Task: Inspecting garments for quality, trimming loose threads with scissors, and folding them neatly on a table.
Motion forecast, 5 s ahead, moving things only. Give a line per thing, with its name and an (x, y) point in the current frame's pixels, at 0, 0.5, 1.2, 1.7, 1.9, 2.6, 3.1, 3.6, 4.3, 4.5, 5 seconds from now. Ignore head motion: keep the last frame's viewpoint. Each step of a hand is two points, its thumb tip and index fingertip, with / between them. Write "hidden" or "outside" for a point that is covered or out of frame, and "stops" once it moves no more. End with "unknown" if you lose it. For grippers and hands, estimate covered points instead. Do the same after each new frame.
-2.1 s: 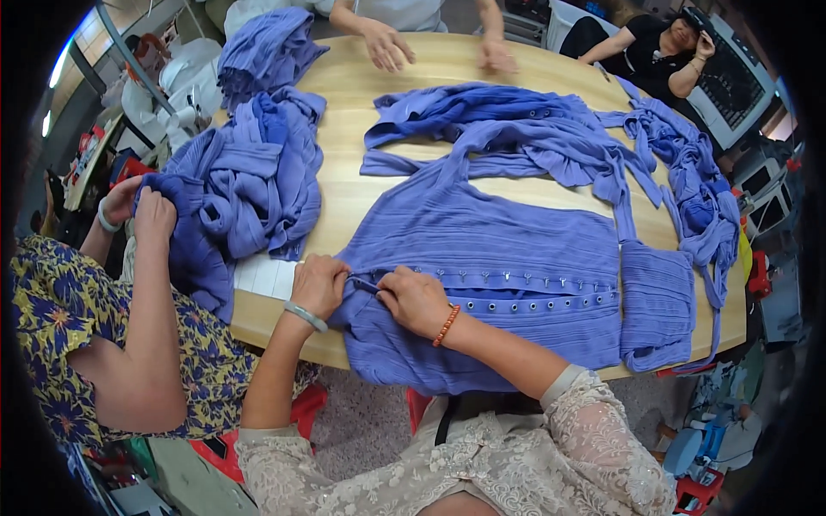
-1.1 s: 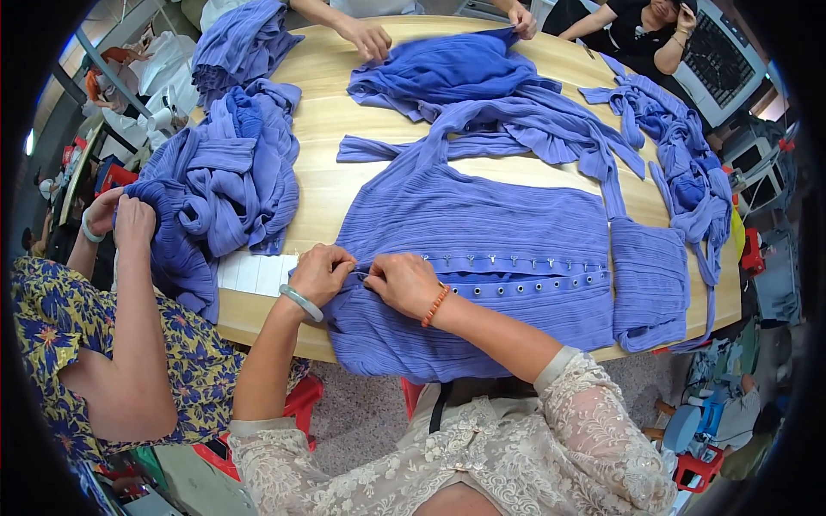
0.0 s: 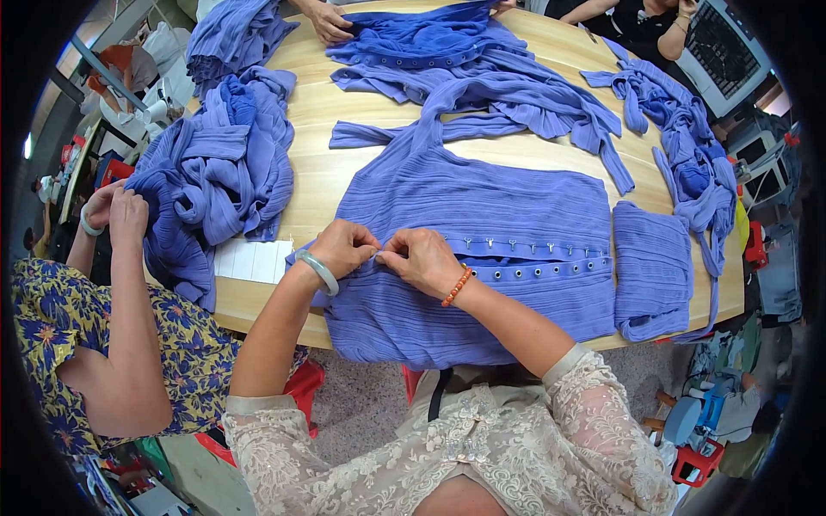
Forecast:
purple ribbed cardigan with metal hooks: (467, 245) (468, 244) (469, 247) (471, 246) (472, 244) (474, 246) (474, 246) (474, 245) (445, 249) (444, 244) (447, 253)
left hand: (373, 251)/(374, 250) (374, 248)/(374, 249) (368, 248)/(366, 247) (389, 254)/(389, 250) (390, 255)/(391, 252) (388, 256)/(390, 256) (389, 256)/(390, 255) (390, 253)/(391, 253) (325, 322)/(306, 292) (318, 320)/(297, 295) (351, 309)/(336, 285)
right hand: (382, 257)/(392, 256) (382, 262)/(392, 257) (402, 277)/(407, 270) (403, 272)/(410, 263) (403, 264)/(411, 256) (403, 261)/(413, 256) (405, 267)/(415, 266) (410, 268)/(418, 262) (441, 267)/(449, 266) (440, 267)/(450, 264) (451, 276)/(456, 269)

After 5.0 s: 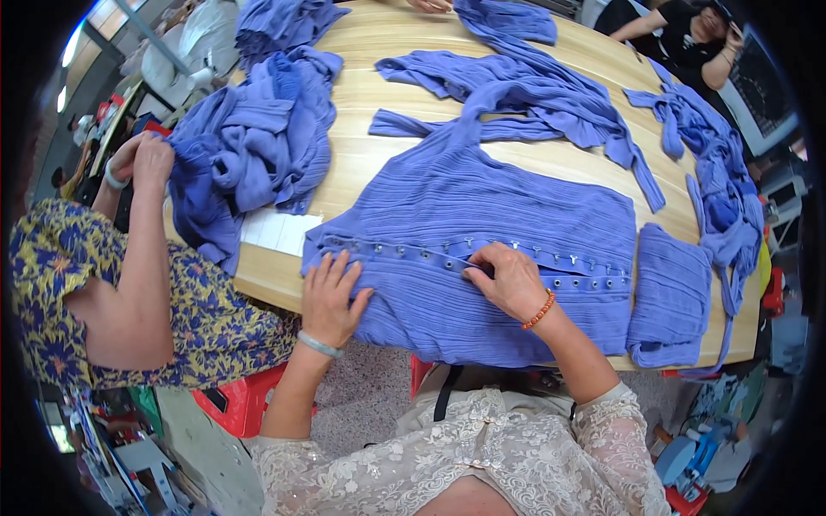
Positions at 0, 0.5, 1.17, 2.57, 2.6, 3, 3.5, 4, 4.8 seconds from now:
purple ribbed cardigan with metal hooks: (470, 248) (488, 251) (490, 247) (506, 250) (507, 248) (502, 248) (507, 245) (503, 242) (502, 253)
left hand: (368, 290)/(356, 265) (433, 249)/(433, 237) (434, 246)/(432, 241) (432, 243)/(427, 245) (434, 242)/(430, 244) (454, 245)/(458, 243) (454, 247)/(456, 246) (456, 246)/(454, 246) (449, 244)/(444, 246)
right hand: (471, 272)/(477, 266) (469, 272)/(473, 267) (448, 270)/(454, 265) (460, 272)/(468, 268) (467, 275)/(473, 270) (469, 269)/(475, 263) (469, 260)/(475, 255) (463, 256)/(473, 255) (465, 266)/(473, 263)

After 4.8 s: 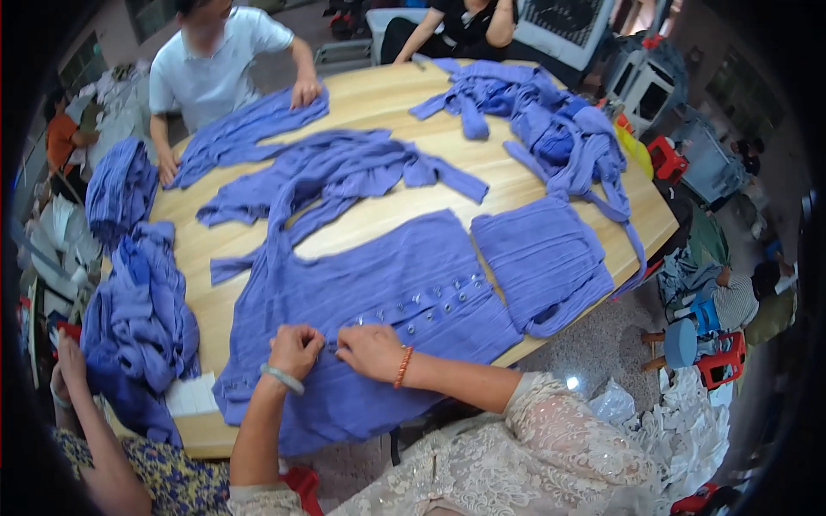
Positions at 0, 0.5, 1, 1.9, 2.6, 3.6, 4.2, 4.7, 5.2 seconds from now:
purple ribbed cardigan with metal hooks: (366, 322) (362, 322) (361, 316) (365, 320) (370, 309) (374, 321) (375, 305) (378, 301) (383, 317)
left hand: (321, 340)/(318, 343) (346, 335)/(342, 327) (344, 335)/(342, 338) (357, 331)/(357, 329) (350, 324)/(348, 325) (370, 326)/(370, 320) (356, 317)/(355, 319) (355, 318)/(355, 320) (368, 319)/(366, 319)
right hand: (339, 352)/(346, 346) (358, 350)/(362, 343) (352, 343)/(361, 336) (370, 339)/(374, 332) (362, 333)/(372, 326) (387, 334)/(390, 328) (372, 324)/(378, 321) (371, 326)/(379, 320) (411, 332)/(415, 327)

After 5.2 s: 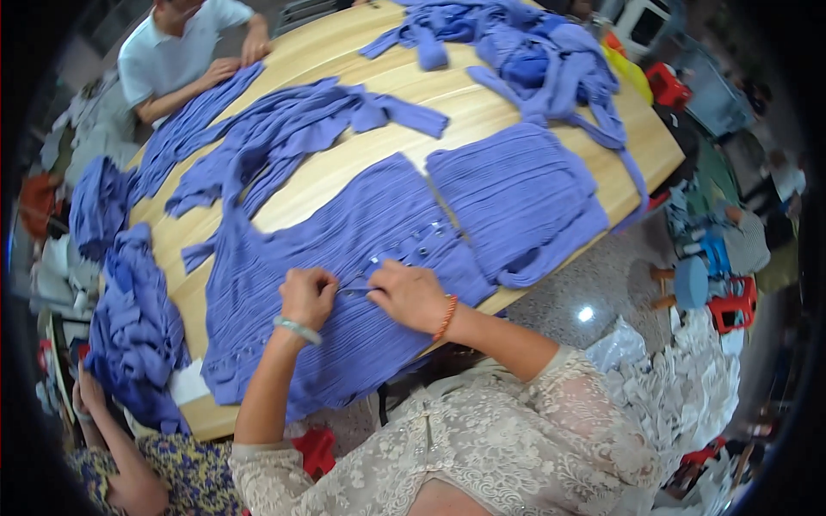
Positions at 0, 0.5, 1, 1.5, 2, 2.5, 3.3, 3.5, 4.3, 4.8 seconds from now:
purple ribbed cardigan with metal hooks: (343, 283) (340, 281) (335, 284) (334, 283) (341, 281) (342, 283) (342, 288) (340, 288) (335, 287) (326, 289)
left hand: (332, 285)/(330, 286) (353, 278)/(352, 275) (352, 277)/(348, 276) (350, 279)/(348, 278) (349, 277)/(348, 278) (368, 271)/(368, 265) (370, 268)/(369, 266) (368, 267)/(366, 265) (389, 264)/(390, 260) (388, 263)/(386, 262)
right hand: (371, 295)/(376, 289) (368, 285)/(374, 279) (360, 285)/(369, 280) (359, 284)/(369, 276) (390, 280)/(394, 274) (389, 280)/(393, 271) (383, 277)/(393, 270) (388, 276)/(399, 268) (404, 267)/(409, 261) (403, 268)/(413, 262)

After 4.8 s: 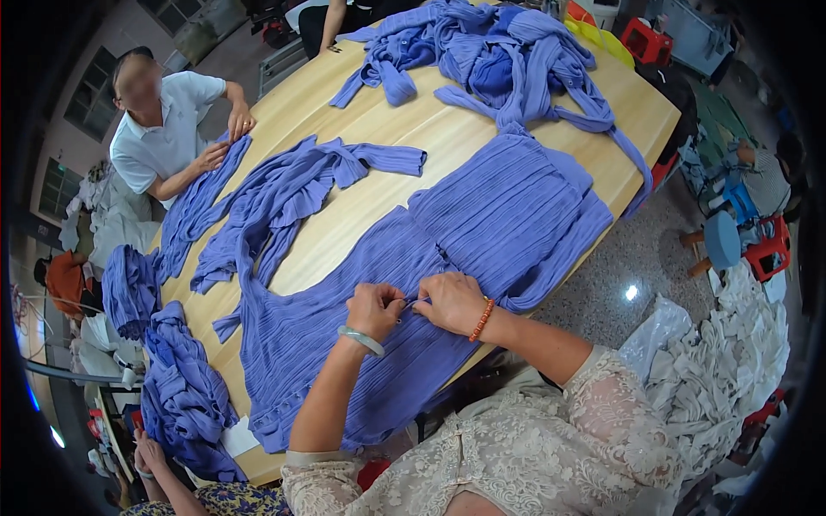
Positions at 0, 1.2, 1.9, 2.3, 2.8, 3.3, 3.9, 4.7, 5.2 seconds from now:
purple ribbed cardigan with metal hooks: (347, 337) (351, 324) (359, 333) (358, 333) (355, 325) (357, 315) (357, 331) (360, 334) (335, 344)
left hand: (402, 302)/(401, 302) (411, 285)/(407, 286) (433, 278)/(426, 270) (430, 278)/(427, 272) (424, 277)/(419, 273) (423, 277)/(420, 273) (433, 275)/(430, 270) (331, 382)/(294, 362) (330, 389)/(287, 368)
right hand: (416, 306)/(426, 298) (425, 291)/(430, 286) (446, 291)/(450, 288) (447, 285)/(452, 281) (438, 285)/(444, 280) (441, 280)/(447, 276) (450, 283)/(459, 280) (374, 304)/(364, 271) (385, 286)/(375, 258)

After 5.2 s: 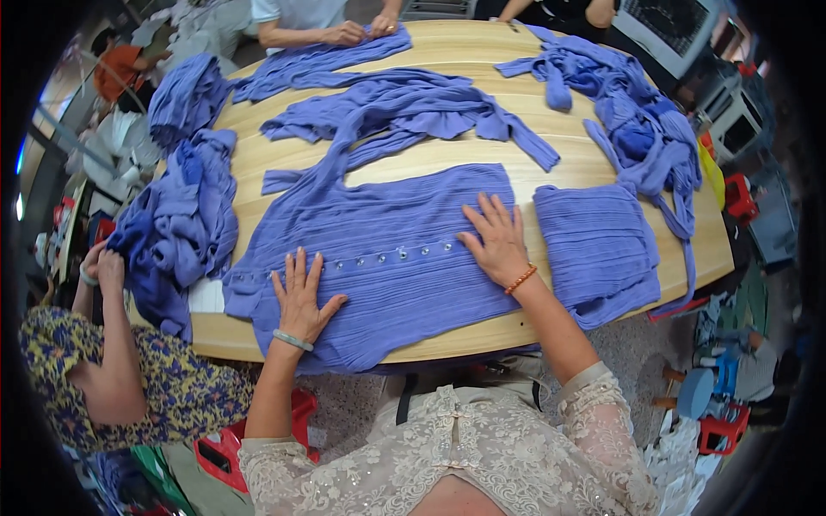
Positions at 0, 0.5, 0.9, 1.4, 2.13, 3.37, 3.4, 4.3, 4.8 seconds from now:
purple ribbed cardigan with metal hooks: (382, 259) (374, 265) (379, 251) (368, 265) (378, 255) (370, 255) (369, 259) (399, 251) (407, 247)
left hand: (344, 299)/(316, 255) (268, 344)/(251, 331) (296, 360)/(290, 353) (286, 359)/(293, 352) (306, 267)/(309, 261) (477, 311)/(478, 318) (481, 315)/(470, 326) (437, 306)/(431, 294) (410, 279)/(408, 267)
right hand: (462, 236)/(468, 208) (481, 359)/(483, 358) (511, 355)/(509, 335) (526, 375)/(528, 362) (592, 233)/(588, 235) (496, 283)/(464, 267) (492, 285)/(456, 276) (494, 266)/(496, 252) (487, 245)/(495, 236)

